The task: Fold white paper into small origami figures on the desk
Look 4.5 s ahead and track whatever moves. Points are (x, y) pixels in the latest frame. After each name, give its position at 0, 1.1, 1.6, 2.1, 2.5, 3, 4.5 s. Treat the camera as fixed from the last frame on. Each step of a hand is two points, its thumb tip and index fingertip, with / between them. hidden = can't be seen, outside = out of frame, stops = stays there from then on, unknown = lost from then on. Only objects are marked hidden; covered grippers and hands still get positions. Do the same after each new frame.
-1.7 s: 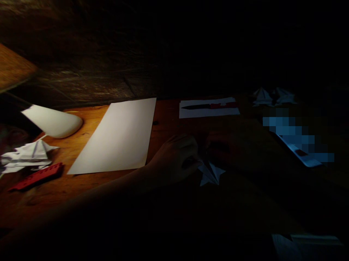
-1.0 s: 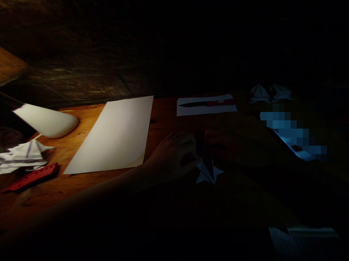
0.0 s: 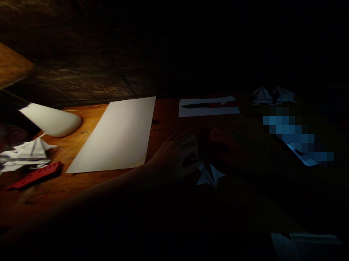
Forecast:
left hand: (200, 162)/(195, 159) (200, 163)/(195, 159) (200, 163)/(195, 159) (200, 163)/(196, 159) (200, 163)/(195, 160) (200, 163)/(195, 159) (202, 161)/(204, 160)
right hand: (209, 151)/(210, 154) (207, 156)/(209, 154) (216, 158)/(215, 163) (217, 157)/(213, 162) (214, 156)/(211, 159) (213, 156)/(213, 156) (210, 159)/(212, 157)

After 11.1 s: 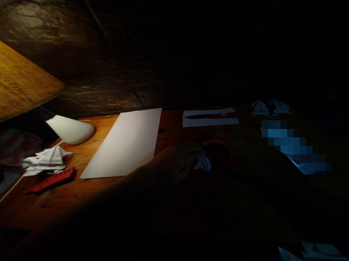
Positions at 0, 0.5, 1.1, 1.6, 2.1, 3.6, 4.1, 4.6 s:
partly folded white paper origami figure: (202, 162) (202, 158) (202, 159) (201, 156) (201, 154) (199, 158) (211, 167) (202, 156)
left hand: (192, 162)/(207, 155) (189, 162)/(208, 152) (189, 164)/(208, 160) (188, 166)/(209, 168) (185, 164)/(199, 139) (201, 162)/(197, 163) (203, 167)/(206, 153) (193, 156)/(191, 163)
right hand: (210, 154)/(204, 147) (210, 152)/(205, 150) (210, 154)/(205, 153) (212, 157)/(209, 158) (215, 162)/(203, 137) (204, 167)/(202, 158) (215, 160)/(215, 166) (222, 140)/(213, 136)

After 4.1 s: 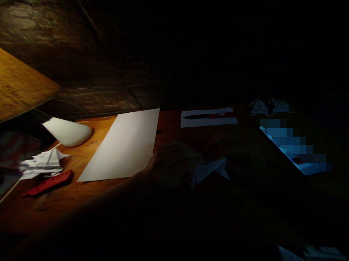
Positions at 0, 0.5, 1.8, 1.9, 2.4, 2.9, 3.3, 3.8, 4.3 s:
partly folded white paper origami figure: (209, 169) (200, 158) (203, 157) stops
left hand: (201, 168)/(204, 154) (191, 158)/(189, 165) (199, 177)/(212, 156) (199, 177)/(211, 157) (195, 172)/(207, 158) (197, 173)/(209, 157) (197, 173)/(207, 158) (196, 172)/(205, 157) (196, 172)/(204, 157)
right hand: (213, 161)/(213, 168) (221, 140)/(211, 137) (208, 157)/(204, 142) (208, 158)/(204, 143) (210, 153)/(202, 142) (210, 153)/(202, 144) (210, 153)/(202, 145) (211, 152)/(211, 148) (211, 151)/(206, 143)

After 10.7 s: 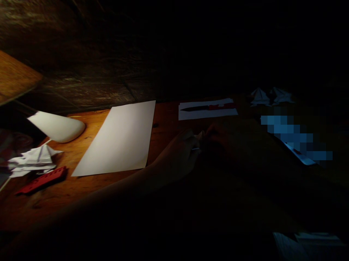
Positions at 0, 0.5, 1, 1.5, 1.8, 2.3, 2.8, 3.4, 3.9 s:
right hand: (207, 146)/(205, 146) (207, 150)/(208, 148) (207, 149)/(208, 148) (207, 149)/(207, 149) (207, 148)/(207, 147) (208, 148)/(211, 148) (213, 140)/(213, 144) (213, 153)/(209, 152) (208, 156)/(202, 153)

